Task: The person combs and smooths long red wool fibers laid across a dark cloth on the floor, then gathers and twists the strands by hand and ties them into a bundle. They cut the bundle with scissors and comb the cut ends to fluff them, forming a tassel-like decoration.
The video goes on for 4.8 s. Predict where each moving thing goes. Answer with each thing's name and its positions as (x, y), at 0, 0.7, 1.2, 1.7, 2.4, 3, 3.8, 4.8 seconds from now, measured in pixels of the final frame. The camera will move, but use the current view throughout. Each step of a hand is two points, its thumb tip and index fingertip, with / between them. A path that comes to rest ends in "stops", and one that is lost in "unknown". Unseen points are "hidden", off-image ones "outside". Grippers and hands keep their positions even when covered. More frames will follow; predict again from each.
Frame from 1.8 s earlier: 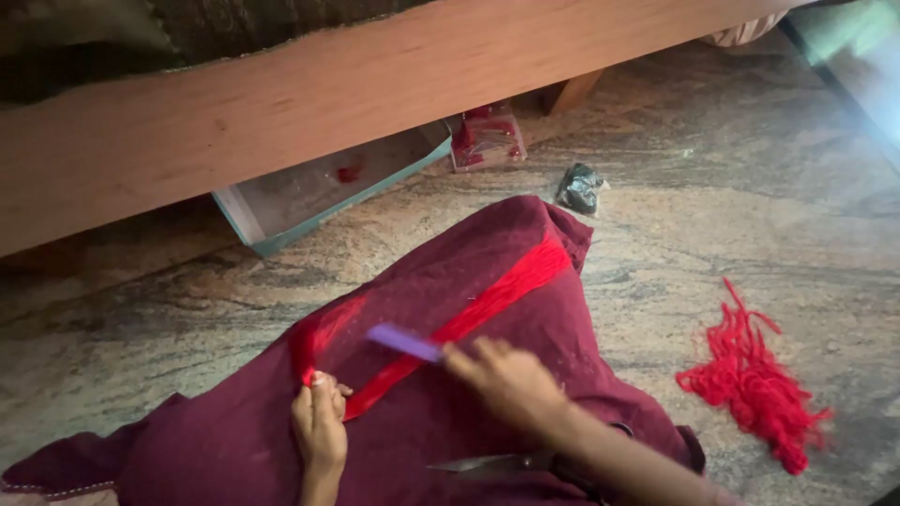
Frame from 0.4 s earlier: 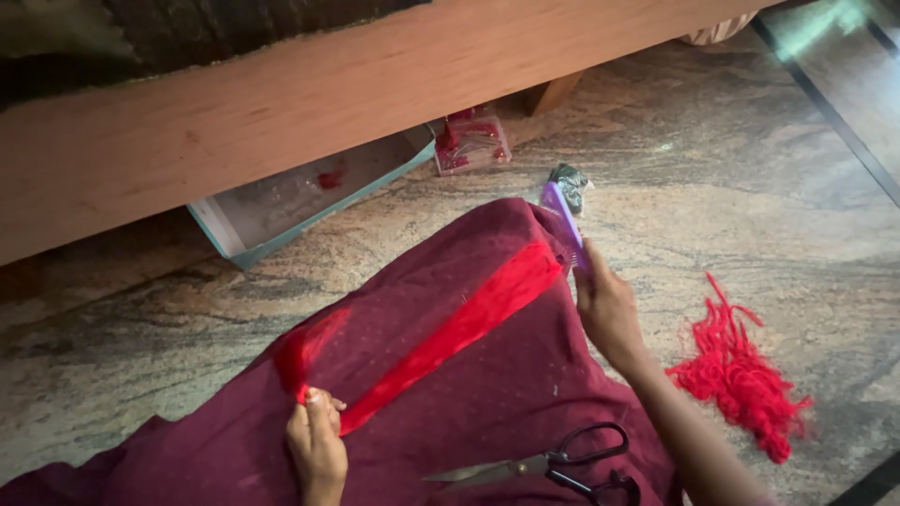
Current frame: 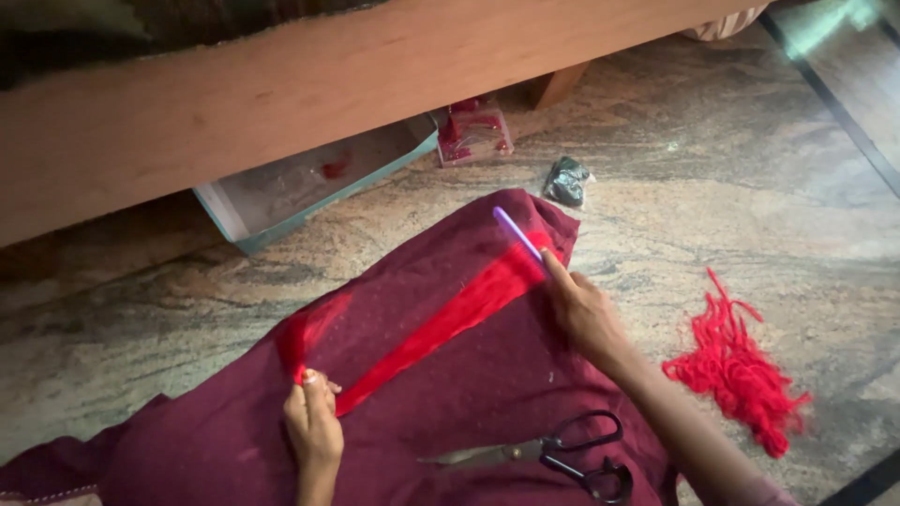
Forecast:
purple comb: (527, 245) (566, 247) (539, 243) (583, 249) (503, 261) (467, 286) (517, 246) (486, 286)
long red fiber bundle: (401, 361) (398, 365) (391, 359) (385, 366) (382, 372) (391, 369) stops
left hand: (305, 374)/(327, 395) (301, 378)/(325, 392) (299, 374)/(320, 382) (294, 377)/(309, 378) (290, 386)/(308, 388) (308, 381)/(321, 390) stops
right hand: (558, 279)/(554, 247) (574, 274)/(576, 240) (564, 300)/(560, 273) (585, 296)/(586, 276) (530, 323)/(532, 300) (488, 330)/(492, 300) (530, 291)/(533, 269) (538, 322)/(518, 300)

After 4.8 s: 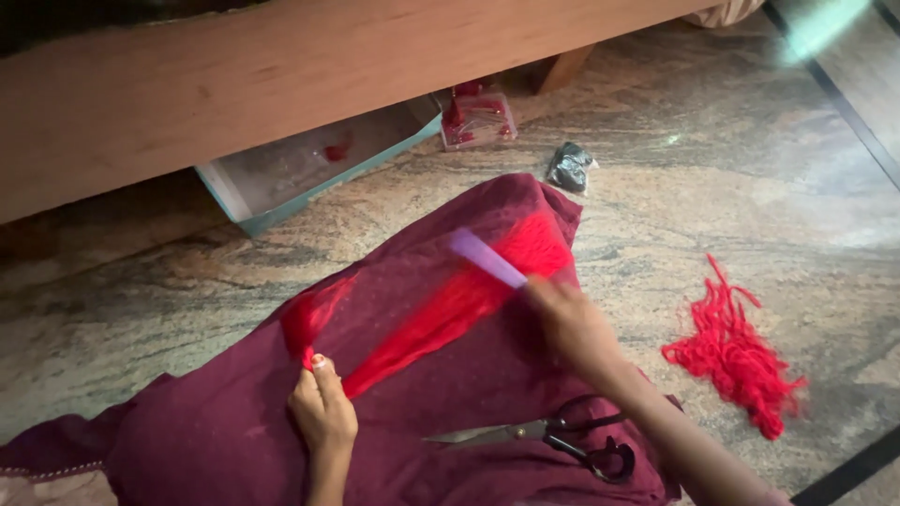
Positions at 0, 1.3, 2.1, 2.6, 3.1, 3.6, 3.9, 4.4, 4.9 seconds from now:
purple comb: (499, 267) (587, 242) (561, 231) (517, 256) (536, 265) (456, 310) (577, 236) (612, 291) (617, 289)
black-handled scissors: (540, 430) (540, 430) (540, 430) (540, 430) (540, 430) (540, 430) (540, 430) (540, 430) (592, 439)
long red fiber bundle: (404, 346) (407, 341) (405, 348) (402, 351) (403, 353) (400, 355) (402, 356) (386, 358) (379, 364)
left hand: (319, 356)/(335, 364) (325, 356)/(335, 368) (317, 363)/(326, 380) (321, 370)/(324, 384) (319, 371)/(320, 381) (316, 374)/(318, 387) (316, 374)/(318, 389) (293, 373)/(295, 397) (298, 379)/(296, 394)
right hand: (550, 302)/(531, 280) (596, 277)/(599, 255) (579, 280)/(577, 257) (563, 299)/(536, 276) (582, 305)/(562, 285) (517, 341)/(485, 310) (601, 279)/(598, 258) (622, 332)/(619, 318) (648, 474)/(624, 440)

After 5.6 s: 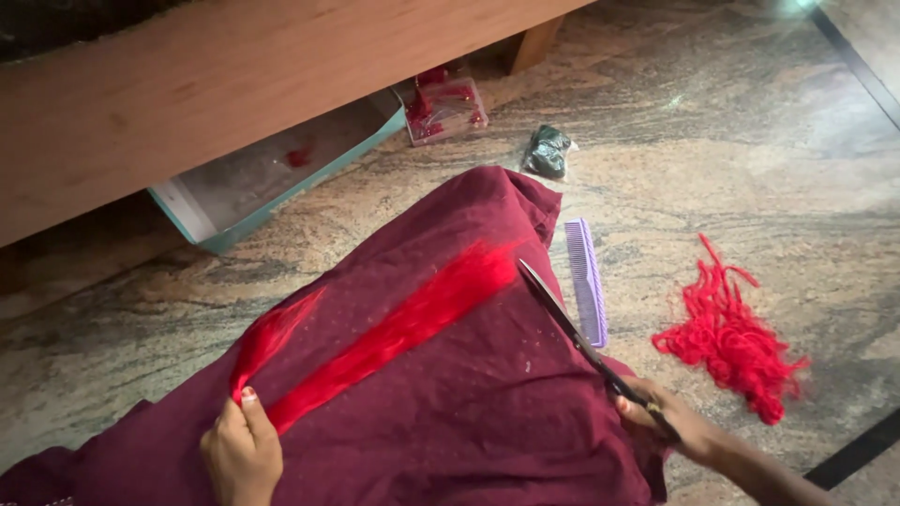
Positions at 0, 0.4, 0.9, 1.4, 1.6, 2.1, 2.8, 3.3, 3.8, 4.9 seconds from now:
black-handled scissors: (595, 358) (573, 311) (561, 293) (594, 338) (538, 441) (514, 460) (514, 460) hidden hidden hidden
long red fiber bundle: (345, 372) (342, 368) (339, 373) (322, 383) (280, 410) (268, 433) (262, 427) (278, 432) hidden (58, 138)
left hand: (252, 392)/(256, 411) (254, 390)/(256, 409) (255, 391)/(258, 410) (207, 403)/(228, 413) (120, 457)/(147, 478) (140, 497)/(122, 505) (84, 474)/(134, 490) (102, 500)/(148, 501) unknown
right hand: (618, 403)/(615, 410) (592, 360)/(597, 363) (582, 345)/(608, 341) (617, 380)/(620, 387) (580, 477)/(579, 444) (499, 250)/(507, 230) (498, 229)/(502, 225) (444, 169)/(441, 166) (318, 147)/(318, 133) (152, 166)/(142, 138)

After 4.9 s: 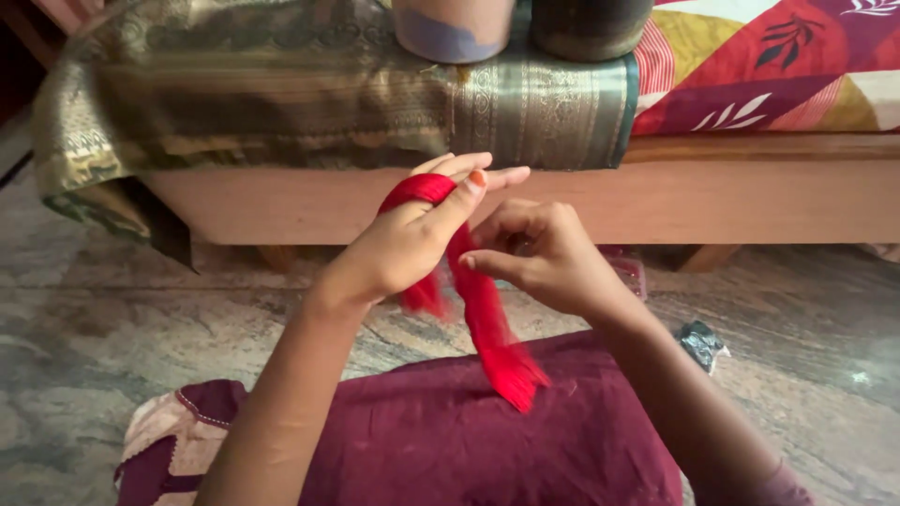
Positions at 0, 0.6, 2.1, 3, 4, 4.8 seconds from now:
long red fiber bundle: (453, 239) (442, 229) (423, 209) (397, 200) (414, 256) (332, 233)
left hand: (476, 175)/(517, 176) (457, 153)/(501, 157) (433, 125)/(483, 142) (401, 115)/(469, 142) (472, 202)/(482, 205) (335, 136)/(367, 160)
right hand: (472, 260)/(470, 245) (503, 220)/(493, 211) (464, 219)/(455, 210) (504, 277)/(494, 292) (472, 273)/(453, 262) (529, 405)/(523, 408)

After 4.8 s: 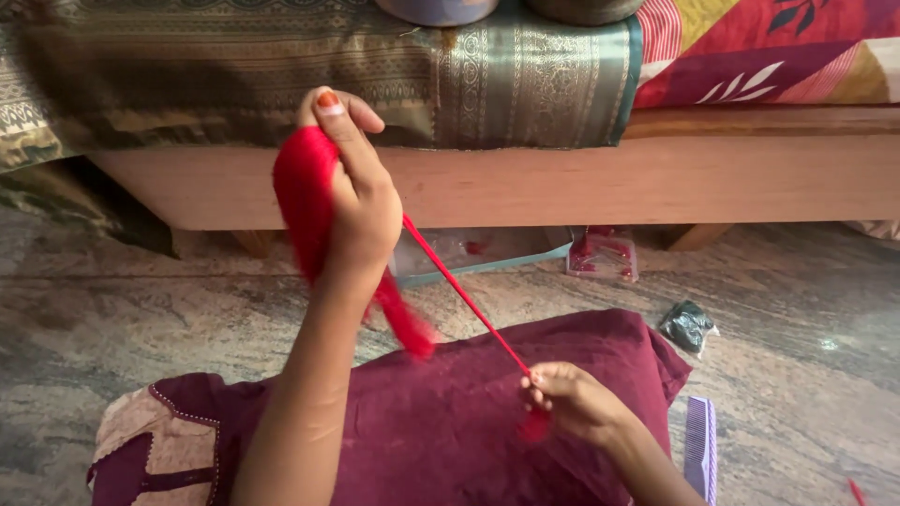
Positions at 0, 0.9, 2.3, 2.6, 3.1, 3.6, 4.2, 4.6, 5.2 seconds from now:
long red fiber bundle: (323, 211) (395, 239) (432, 199) (436, 200) (433, 201) (432, 197) (424, 187) (372, 200) (416, 230)
left hand: (331, 98)/(368, 127) (424, 153)/(444, 189) (448, 116)/(490, 175) (463, 118)/(504, 175) (455, 115)/(498, 176) (457, 118)/(493, 177) (451, 115)/(501, 170) (433, 121)/(469, 178) (461, 164)/(475, 188)
right hand: (533, 383)/(527, 386) (473, 270)/(453, 280) (488, 247)/(480, 245) (486, 248)/(479, 229) (495, 246)/(488, 246) (517, 228)/(499, 210) (519, 308)/(502, 300) (566, 421)/(550, 404) (489, 262)/(471, 260)

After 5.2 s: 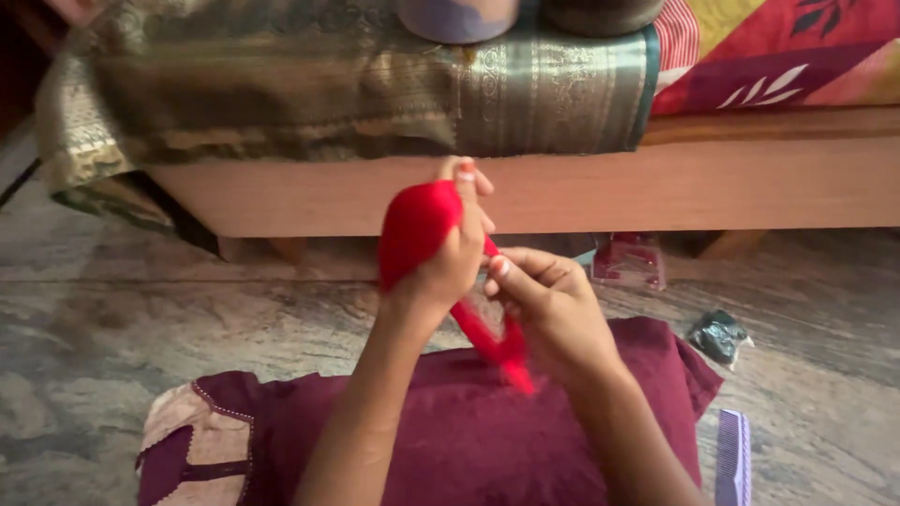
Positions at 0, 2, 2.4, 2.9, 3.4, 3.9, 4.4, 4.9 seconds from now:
long red fiber bundle: (425, 232) (421, 391) (482, 359) (450, 257) (444, 213) stops
thin red fiber strand: hidden hidden (848, 447) (828, 414) stops
left hand: (467, 168)/(481, 192) (313, 339)/(310, 333) (387, 294)/(421, 326) (476, 172)/(520, 205) (482, 126)/(530, 163) (474, 113)/(516, 145) (464, 114)/(507, 146) (463, 115)/(502, 144)

